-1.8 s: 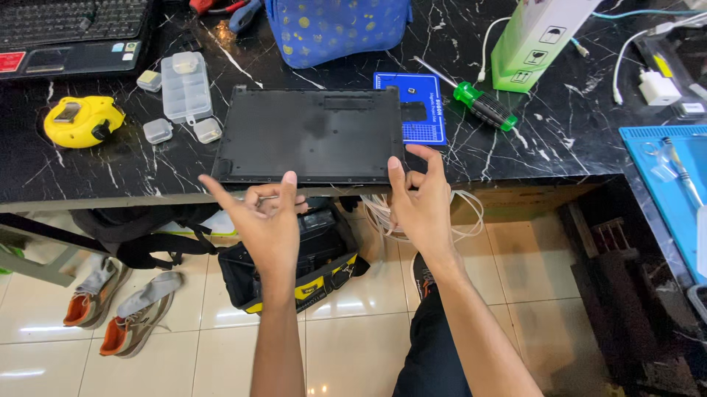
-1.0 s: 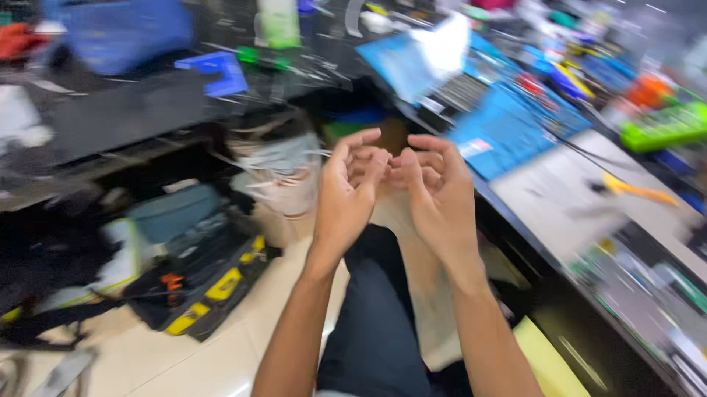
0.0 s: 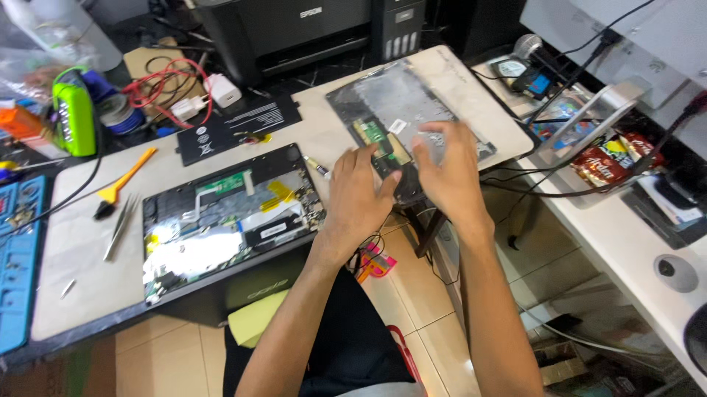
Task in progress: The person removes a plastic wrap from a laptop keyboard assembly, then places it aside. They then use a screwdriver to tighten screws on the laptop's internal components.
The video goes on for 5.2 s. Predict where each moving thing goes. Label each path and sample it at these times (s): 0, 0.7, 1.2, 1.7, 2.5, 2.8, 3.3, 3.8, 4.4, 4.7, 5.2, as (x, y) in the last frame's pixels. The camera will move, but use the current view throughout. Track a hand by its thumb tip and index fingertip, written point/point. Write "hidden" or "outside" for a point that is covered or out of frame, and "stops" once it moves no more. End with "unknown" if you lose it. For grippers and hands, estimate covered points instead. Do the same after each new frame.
laptop keyboard assembly with silver backplate: (403, 119) (497, 138) (501, 143) (521, 140) (349, 103) (210, 108) (203, 119) (246, 120) (218, 109) (210, 93) (217, 89)
clear plastic wrap: (407, 116) (488, 145) (493, 152) (511, 149) (386, 123) (292, 124) (282, 130) (305, 133) (284, 134) (279, 128) (287, 129)
left hand: (398, 174)/(376, 146) (456, 135)/(424, 125) (471, 150)/(441, 136) (467, 142)/(446, 132) (355, 116)/(289, 55) (267, 139)/(212, 92) (243, 188)/(213, 139) (245, 191)/(239, 172) (253, 148)/(198, 102) (245, 142)/(208, 103) (243, 151)/(219, 122)
right hand: (419, 142)/(422, 128) (530, 140)/(554, 143) (539, 143)/(557, 160) (559, 136)/(553, 140) (412, 56)/(421, 84) (286, 64)/(301, 87) (271, 62)/(288, 86) (302, 59)/(309, 82) (285, 69)/(303, 92) (287, 68)/(298, 94) (296, 71)/(308, 97)

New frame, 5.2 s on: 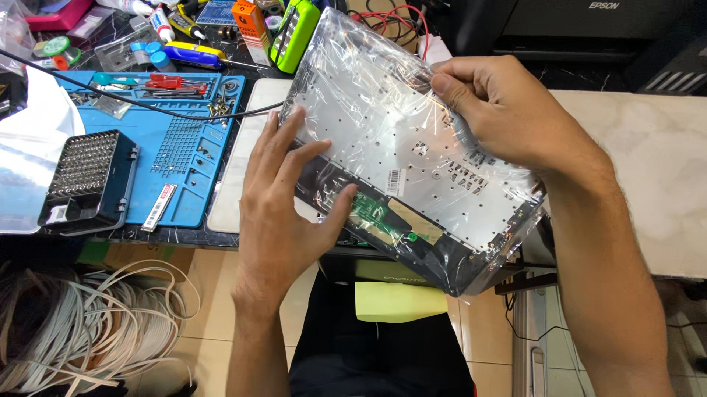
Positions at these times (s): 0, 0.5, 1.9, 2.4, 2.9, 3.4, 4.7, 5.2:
laptop keyboard assembly with silver backplate: (407, 157) (402, 159) (425, 206) (421, 210) (439, 212) (467, 229) (459, 222) (465, 190)
clear plastic wrap: (407, 157) (402, 159) (425, 206) (421, 210) (439, 212) (467, 229) (462, 224) (472, 192)
left hand: (353, 186)/(329, 148) (351, 162)/(344, 135) (386, 123)/(384, 121) (361, 114)/(363, 120) (403, 195)/(394, 172) (424, 205)/(410, 195) (443, 261)/(366, 209) (461, 242)/(391, 221)
right hand: (431, 78)/(444, 116) (424, 84)/(448, 119) (407, 117)/(450, 138) (403, 119)/(446, 140) (421, 128)/(457, 149) (432, 142)/(473, 153) (432, 135)/(449, 158) (454, 106)/(477, 131)

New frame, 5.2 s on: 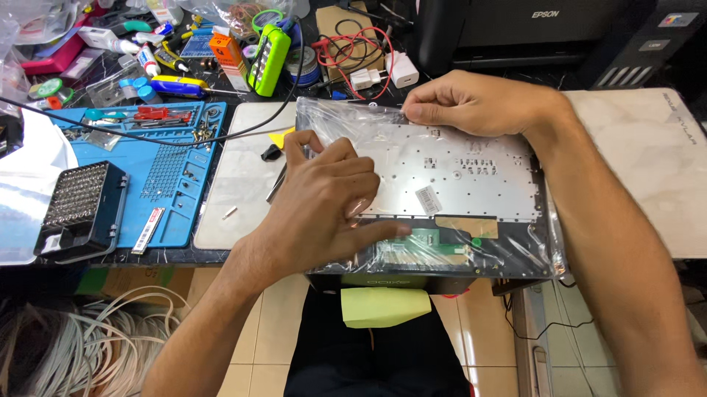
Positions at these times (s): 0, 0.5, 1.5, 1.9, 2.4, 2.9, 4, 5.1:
laptop keyboard assembly with silver backplate: (425, 190) (429, 197) (442, 166) (433, 184) (424, 200) (408, 210) (419, 197) (436, 215)
clear plastic wrap: (425, 190) (430, 197) (442, 166) (433, 184) (424, 200) (398, 196) (419, 194) (436, 215)
left hand: (413, 235)/(351, 221) (348, 170)/(309, 177) (283, 87)/(264, 60) (386, 174)/(394, 117) (361, 134)/(372, 127) (300, 83)/(320, 79) (365, 140)/(363, 93) (395, 190)/(341, 183)
right hand: (406, 114)/(431, 135) (410, 117)/(438, 136) (450, 89)/(453, 113) (428, 106)/(432, 130) (413, 121)/(420, 146) (402, 128)/(417, 149) (420, 119)/(435, 140) (427, 140)/(430, 155)

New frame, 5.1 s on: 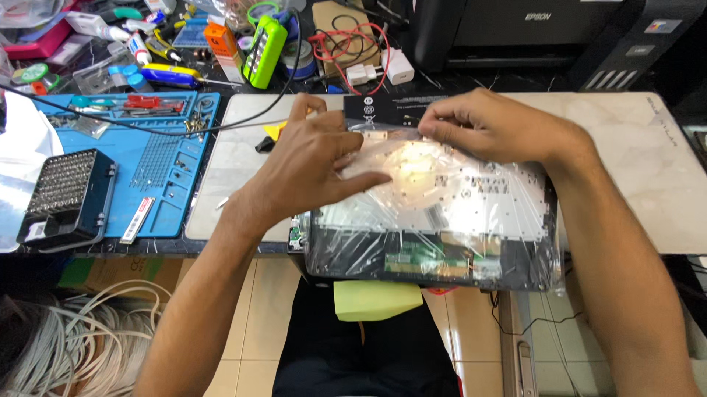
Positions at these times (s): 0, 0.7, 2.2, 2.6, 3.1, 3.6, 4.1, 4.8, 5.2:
laptop keyboard assembly with silver backplate: (431, 207) (424, 206) (421, 211) (423, 199) (424, 206) (413, 205) (398, 205) (398, 206) (385, 183)
clear plastic wrap: (431, 207) (424, 206) (421, 211) (423, 200) (424, 206) (413, 206) (398, 202) (396, 207) (383, 185)
left hand: (392, 181)/(338, 173) (376, 165)/(325, 157) (367, 161)/(341, 109) (335, 138)/(333, 74) (360, 157)/(356, 154) (342, 120)/(341, 126) (330, 97)/(325, 101) (359, 141)/(350, 131) (368, 125)/(354, 136)
right hand: (424, 133)/(426, 149) (419, 131)/(435, 153) (423, 127)/(446, 149) (432, 120)/(443, 142) (419, 126)/(430, 153) (407, 120)/(417, 141) (392, 124)/(407, 146) (402, 125)/(413, 147) (415, 115)/(412, 136)

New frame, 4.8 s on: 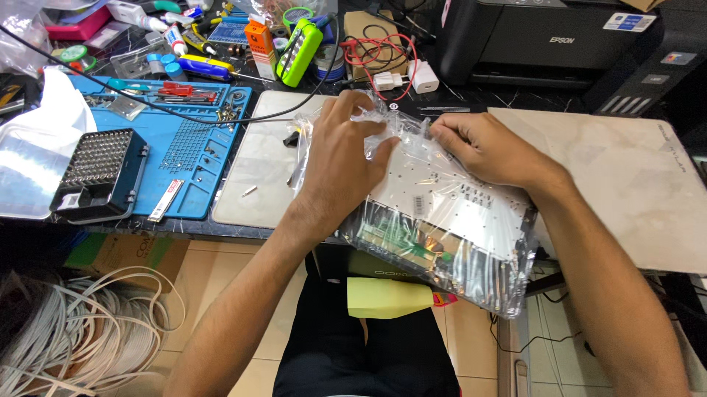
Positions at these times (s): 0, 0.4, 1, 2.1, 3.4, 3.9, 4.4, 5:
laptop keyboard assembly with silver backplate: (420, 204) (406, 183) (403, 175) (429, 162) (444, 122) (420, 163) (399, 131) (386, 140)
clear plastic wrap: (420, 204) (407, 183) (406, 179) (426, 166) (459, 148) (442, 175) (432, 144) (414, 142)
left hand: (391, 139)/(383, 129) (403, 124)/(388, 133) (427, 145)/(369, 93) (307, 133)/(325, 122) (386, 137)/(388, 169) (343, 100)/(359, 120) (298, 81)/(326, 108) (289, 106)/(313, 123)
right hand: (431, 128)/(439, 149) (441, 121)/(436, 141) (454, 115)/(455, 144) (492, 100)/(494, 132) (527, 81)/(518, 111) (455, 100)/(452, 126) (481, 72)/(474, 85) (487, 106)/(477, 147)

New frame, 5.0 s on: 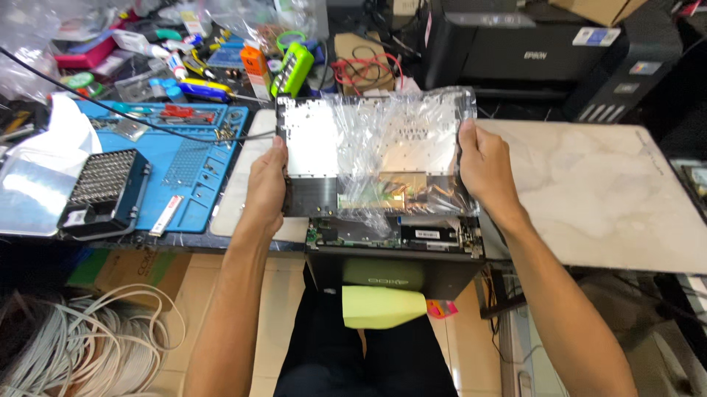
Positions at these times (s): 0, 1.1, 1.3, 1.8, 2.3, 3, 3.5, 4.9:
laptop keyboard assembly with silver backplate: (376, 154) (357, 124) (363, 119) (373, 121) (378, 153) (379, 152) (357, 130) (356, 147)
clear plastic wrap: (403, 157) (387, 122) (389, 120) (395, 119) (409, 152) (410, 150) (387, 125) (421, 130)
left hand: (285, 126)/(307, 141) (261, 119)/(287, 137) (266, 120)/(287, 141) (277, 120)/(306, 135) (282, 114)/(312, 123) (272, 116)/(299, 149) (247, 121)/(281, 129) (249, 125)/(258, 159)
right hand: (469, 121)/(463, 159) (448, 121)/(444, 129) (456, 115)/(452, 118) (472, 108)/(464, 115) (482, 77)/(476, 84) (495, 74)/(483, 84) (461, 150)/(463, 177) (484, 141)/(484, 135)

